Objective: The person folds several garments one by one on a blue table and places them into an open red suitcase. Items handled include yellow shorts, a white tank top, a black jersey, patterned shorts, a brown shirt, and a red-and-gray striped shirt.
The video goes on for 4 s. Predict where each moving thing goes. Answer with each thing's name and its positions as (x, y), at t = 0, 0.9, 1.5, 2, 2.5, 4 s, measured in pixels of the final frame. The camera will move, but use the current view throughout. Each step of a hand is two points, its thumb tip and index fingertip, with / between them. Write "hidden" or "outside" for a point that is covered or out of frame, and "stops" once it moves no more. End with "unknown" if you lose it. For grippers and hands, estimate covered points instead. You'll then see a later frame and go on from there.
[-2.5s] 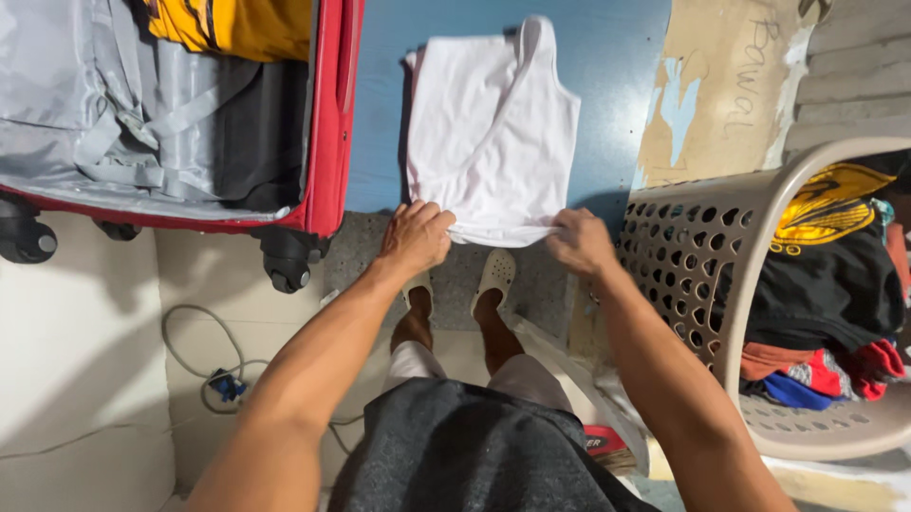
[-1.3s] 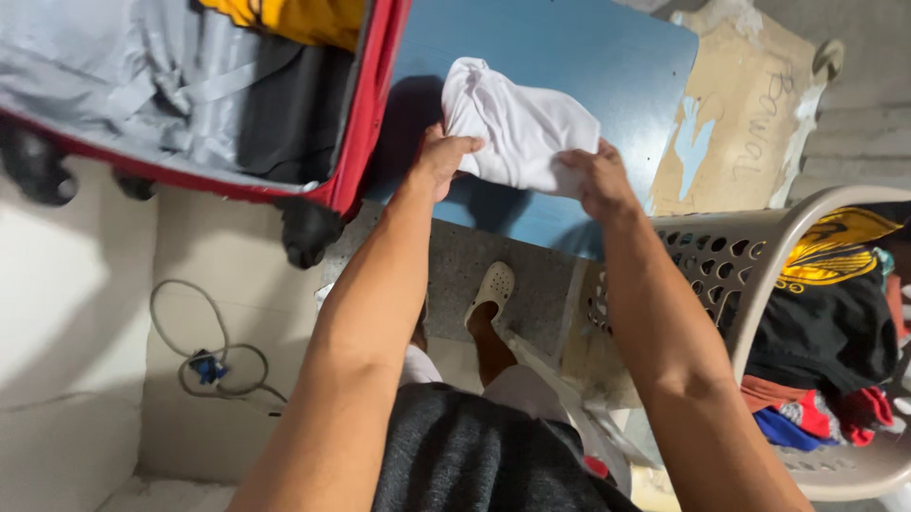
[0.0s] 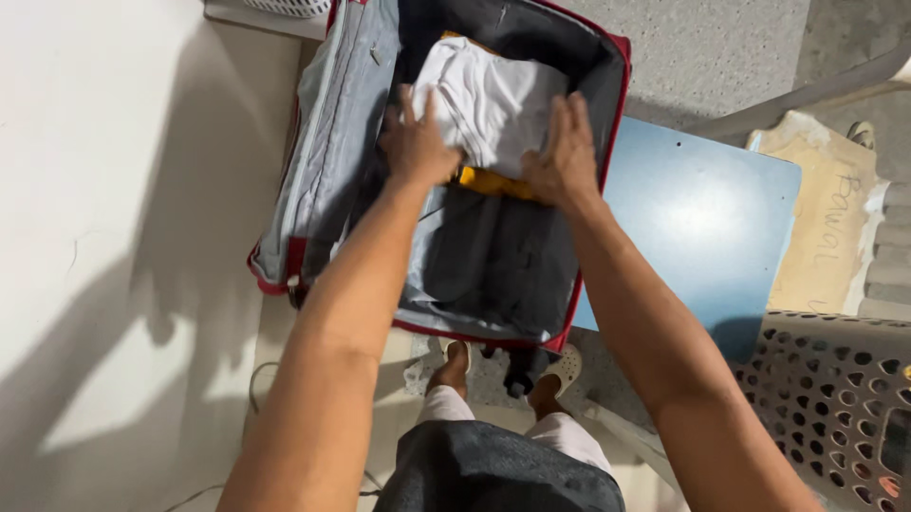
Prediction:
white tank top: (488, 107) (490, 108) (511, 145) stops
left hand: (457, 148)/(429, 81) (488, 177)/(495, 131) (637, 256)/(640, 201) (749, 341)/(781, 288) (841, 411)/(896, 370) (907, 444)/outside
right hand: (531, 149)/(564, 89) (534, 180)/(542, 126) (665, 262)/(677, 207) (781, 350)/(810, 301) (859, 424)/(909, 387) outside

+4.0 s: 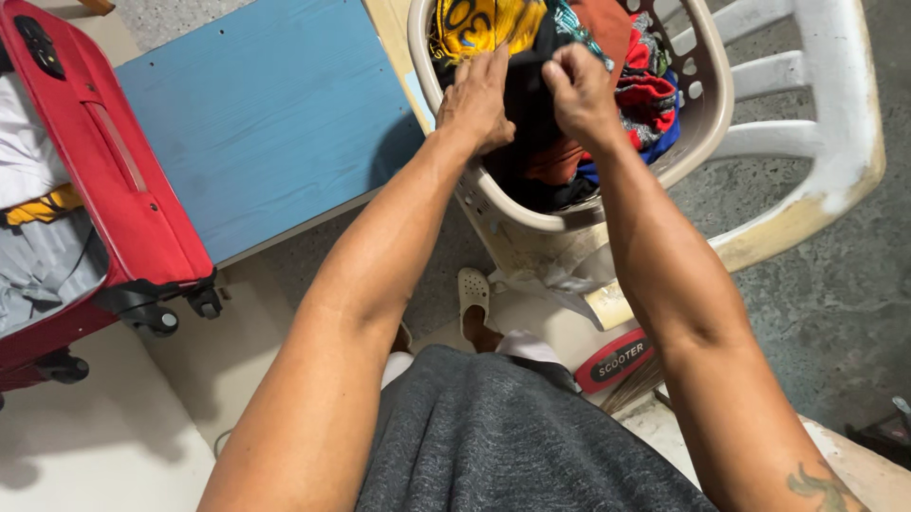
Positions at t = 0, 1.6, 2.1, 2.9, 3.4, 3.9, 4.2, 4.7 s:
black jersey with yellow lettering: (524, 78) (329, 137) (324, 139) (298, 135) (318, 133) (303, 138) (320, 137) (297, 126)
left hand: (501, 120)/(501, 52) (187, 112)/(166, 110) (294, 210)/(230, 192) (259, 175)/(195, 161) (247, 187)/(208, 195) (191, 134)/(191, 144) (268, 188)/(256, 184) (185, 132)/(193, 144)
right hand: (542, 69)/(548, 69) (380, 61)/(398, 23) (365, 171)/(349, 127) (334, 106)/(326, 50) outside (362, 82)/(378, 71) (370, 119)/(391, 118) (336, 31)/(326, 38)

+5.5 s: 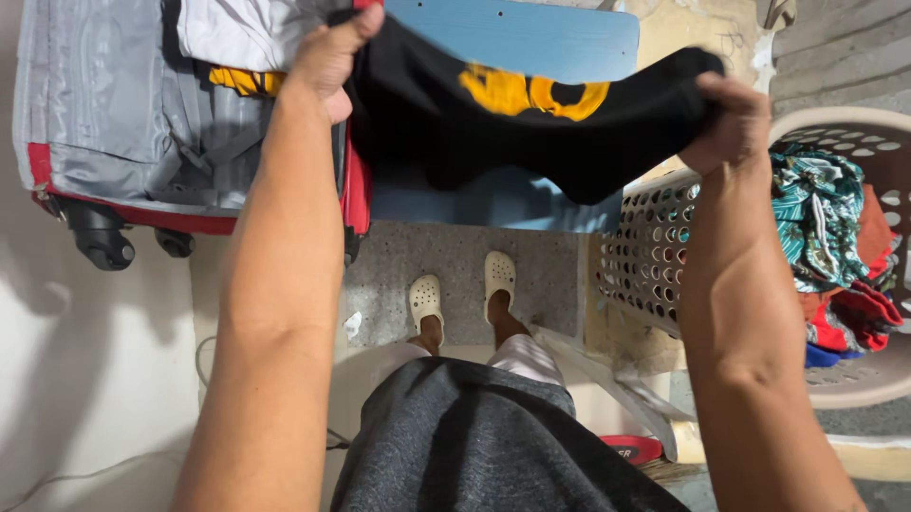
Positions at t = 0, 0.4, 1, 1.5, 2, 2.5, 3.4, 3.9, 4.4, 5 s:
black jersey with yellow lettering: (527, 117) (526, 105) (526, 132) (511, 148) (483, 120) (533, 52) (497, 132) (489, 142) (439, 33) (264, 16)
left hand: (373, 18)/(381, 20) (370, 43)/(359, 32) (473, 53)/(459, 56) (516, 114)/(518, 87) (425, 41)/(415, 36) (455, 91)/(450, 83) (444, 128)/(418, 102) (465, 140)/(437, 143) (385, 35)/(382, 53) (250, 20)/outside
right hand: (725, 79)/(697, 70) (712, 97)/(750, 56) (609, 100)/(615, 100) (567, 116)/(576, 88) (573, 114)/(570, 96) (617, 97)/(616, 101) (570, 124)/(581, 103) (523, 131)/(526, 126) (485, 25)/(483, 6) (321, 22)/outside

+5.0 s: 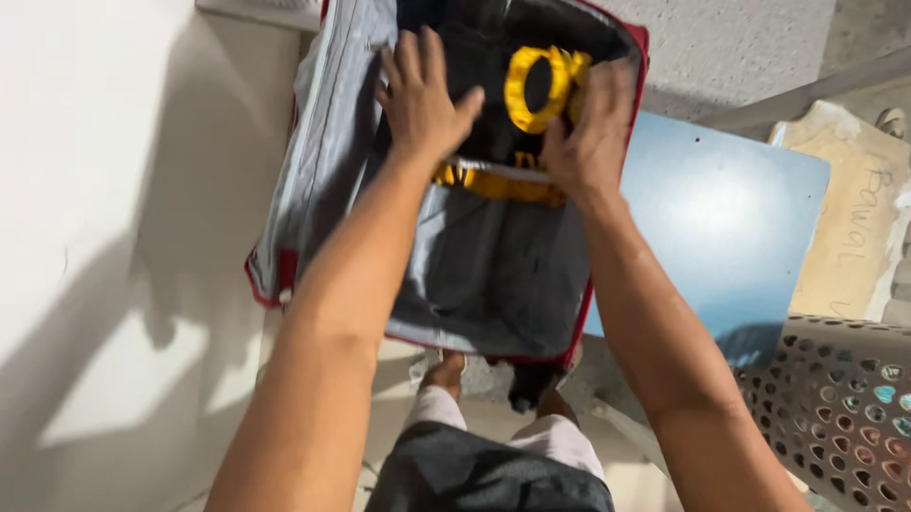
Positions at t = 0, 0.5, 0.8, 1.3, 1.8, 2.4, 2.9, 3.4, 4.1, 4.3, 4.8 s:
black jersey with yellow lettering: (501, 97) (496, 103) (510, 91) (531, 138) stops
teal patterned shorts: outside outside outside outside outside outside outside outside (860, 360) (740, 325) (699, 303)
left hand: (482, 96)/(432, 25) (499, 143)/(484, 96) (510, 141)/(492, 88) (605, 214)/(598, 155) (731, 327)/(745, 269) (890, 425)/outside outside outside (837, 320)/(836, 310) (735, 314)/(727, 295) (677, 281)/(668, 262)
right hand: (557, 115)/(597, 62) (506, 135)/(540, 87) (520, 146)/(549, 86) (625, 214)/(651, 166) (748, 324)/(783, 284) (907, 421)/outside outside outside outside outside (859, 309)/(857, 295)

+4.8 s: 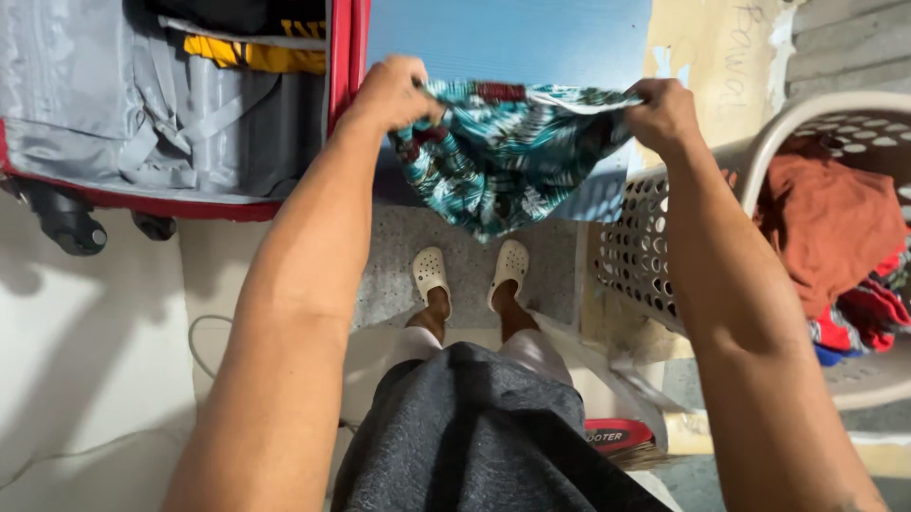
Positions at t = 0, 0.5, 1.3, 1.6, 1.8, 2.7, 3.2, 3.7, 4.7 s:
teal patterned shorts: (505, 149) (493, 127) (487, 134) (489, 131) (498, 124) (514, 110) (509, 105) outside (491, 121)
left hand: (435, 112)/(425, 96) (420, 38)/(408, 32) (436, 192)/(418, 151) (449, 162)/(440, 117) (448, 165)/(440, 113) (472, 160)/(426, 115) (435, 83)/(400, 72) unknown
right hand: (627, 108)/(629, 97) (638, 93)/(635, 75) (567, 158)/(600, 129) (566, 143)/(578, 116) (575, 116)/(584, 83) (549, 71)/(564, 39) (560, 74)/(566, 73) outside (581, 149)/(620, 134)

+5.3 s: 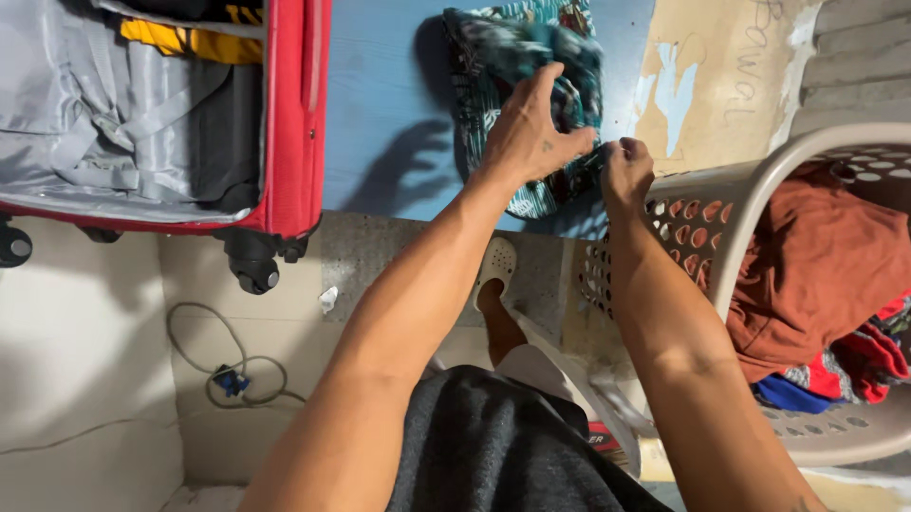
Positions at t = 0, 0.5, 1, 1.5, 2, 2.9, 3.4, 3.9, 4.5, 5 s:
teal patterned shorts: (527, 92) (530, 110) (520, 137) (528, 120) (507, 125) outside outside outside outside outside
left hand: (573, 136)/(548, 78) (494, 217)/(503, 168) (451, 213)/(458, 201) (487, 108)/(446, 86) (475, 128)/(456, 111) outside (182, 44)/outside (208, 44)/outside (150, 5)/outside (184, 75)/outside
right hand: (611, 145)/(618, 144) (547, 191)/(562, 135) (545, 212)/(540, 198) (571, 118)/(608, 106) (544, 133)/(546, 118) outside (253, 47)/outside outside outside (248, 56)/outside

